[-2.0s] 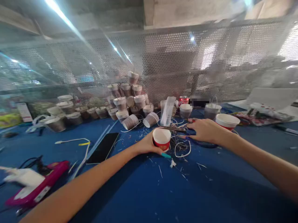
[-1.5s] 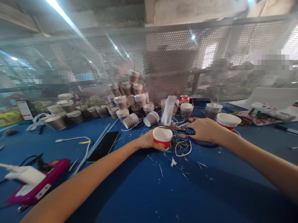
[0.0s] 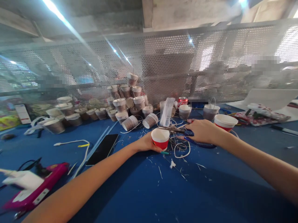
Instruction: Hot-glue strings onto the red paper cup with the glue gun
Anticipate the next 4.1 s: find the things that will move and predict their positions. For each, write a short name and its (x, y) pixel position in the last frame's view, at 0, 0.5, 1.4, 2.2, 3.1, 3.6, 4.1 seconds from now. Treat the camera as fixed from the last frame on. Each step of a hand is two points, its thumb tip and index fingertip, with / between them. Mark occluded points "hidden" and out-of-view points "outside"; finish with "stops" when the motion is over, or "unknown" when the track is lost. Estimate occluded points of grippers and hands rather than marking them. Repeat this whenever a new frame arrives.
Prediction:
right hand: (179, 136)/(187, 132) (183, 132)/(187, 129) (183, 136)/(190, 134) (182, 134)/(189, 131) (184, 130)/(188, 129) (184, 133)/(187, 128) (182, 135)/(185, 132)

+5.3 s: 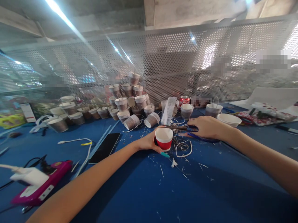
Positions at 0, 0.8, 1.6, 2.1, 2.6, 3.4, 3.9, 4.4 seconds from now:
left hand: (163, 154)/(169, 128) (163, 154)/(171, 136) (165, 155)/(168, 134) (164, 154)/(170, 134) (163, 156)/(172, 137) (163, 151)/(169, 130) stops

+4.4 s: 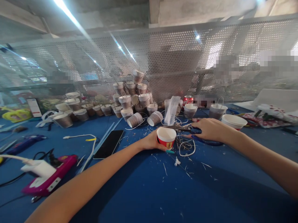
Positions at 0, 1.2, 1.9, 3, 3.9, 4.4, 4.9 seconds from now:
red paper cup: (166, 138) (167, 138) (168, 138) (161, 128) (156, 125) (155, 126) (148, 128)
blue-handled scissors: (192, 130) (193, 131) (193, 131) (192, 126) (197, 126) (200, 128) (199, 138)
left hand: (168, 152)/(172, 131) (168, 151)/(173, 132) (167, 151)/(173, 134) (161, 132)/(166, 125) (163, 133)/(160, 123) (163, 134)/(156, 122) (154, 134)/(137, 118)
right hand: (188, 134)/(192, 130) (188, 133)/(193, 129) (187, 133)/(195, 132) (190, 127)/(192, 128) (196, 126)/(199, 130) (197, 130)/(202, 129) (189, 131)/(183, 125)

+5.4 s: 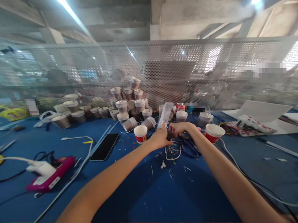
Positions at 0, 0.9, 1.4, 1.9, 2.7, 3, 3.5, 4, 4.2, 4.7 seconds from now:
thin white string: (168, 135) (160, 135) (158, 126) (155, 110) (156, 128) (157, 127) (160, 122) (164, 123) (161, 122) (155, 116)
left hand: (172, 145)/(168, 125) (157, 133)/(160, 132) (158, 117)/(160, 116) (151, 104)/(151, 101) (158, 121)/(158, 120) (159, 120)/(158, 120) (159, 115)/(161, 112) (170, 121)/(167, 117) (165, 116)/(163, 121) (149, 111)/(149, 118)
right hand: (176, 137)/(170, 132) (176, 139)/(177, 136) (169, 136)/(163, 121) (167, 132)/(166, 132) (170, 122)/(165, 120) (173, 114)/(170, 114) (156, 114)/(159, 116) (166, 101)/(168, 104) (168, 103)/(170, 106) (163, 119)/(166, 120)

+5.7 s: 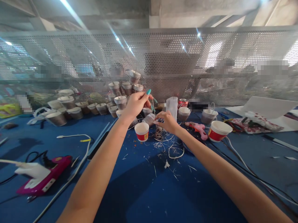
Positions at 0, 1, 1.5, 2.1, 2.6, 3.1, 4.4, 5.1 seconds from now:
thin white string: (154, 111) (160, 122) (162, 128) (173, 135) (161, 144) (162, 124) (164, 150) (164, 150)
left hand: (150, 93)/(152, 100) (153, 120)/(150, 127) (148, 137)/(144, 143) (173, 146)/(166, 142) (167, 141)/(163, 143) (163, 104)/(162, 103) (162, 146)/(165, 148) (161, 147)/(165, 149)
right hand: (155, 123)/(154, 120) (173, 113)/(170, 117) (176, 111)/(175, 113) (178, 123)/(174, 126) (176, 138)/(173, 140) (167, 116)/(170, 121) (164, 149)/(166, 158) (165, 149)/(170, 161)

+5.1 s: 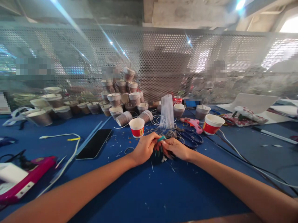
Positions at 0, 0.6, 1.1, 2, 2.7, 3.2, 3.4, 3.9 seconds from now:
left hand: (157, 139)/(161, 142) (160, 140)/(162, 141) (159, 139)/(160, 143) (162, 139)/(161, 140) (157, 133)/(160, 135) (159, 137)/(161, 138) (157, 136)/(160, 139) (160, 139)/(160, 139)

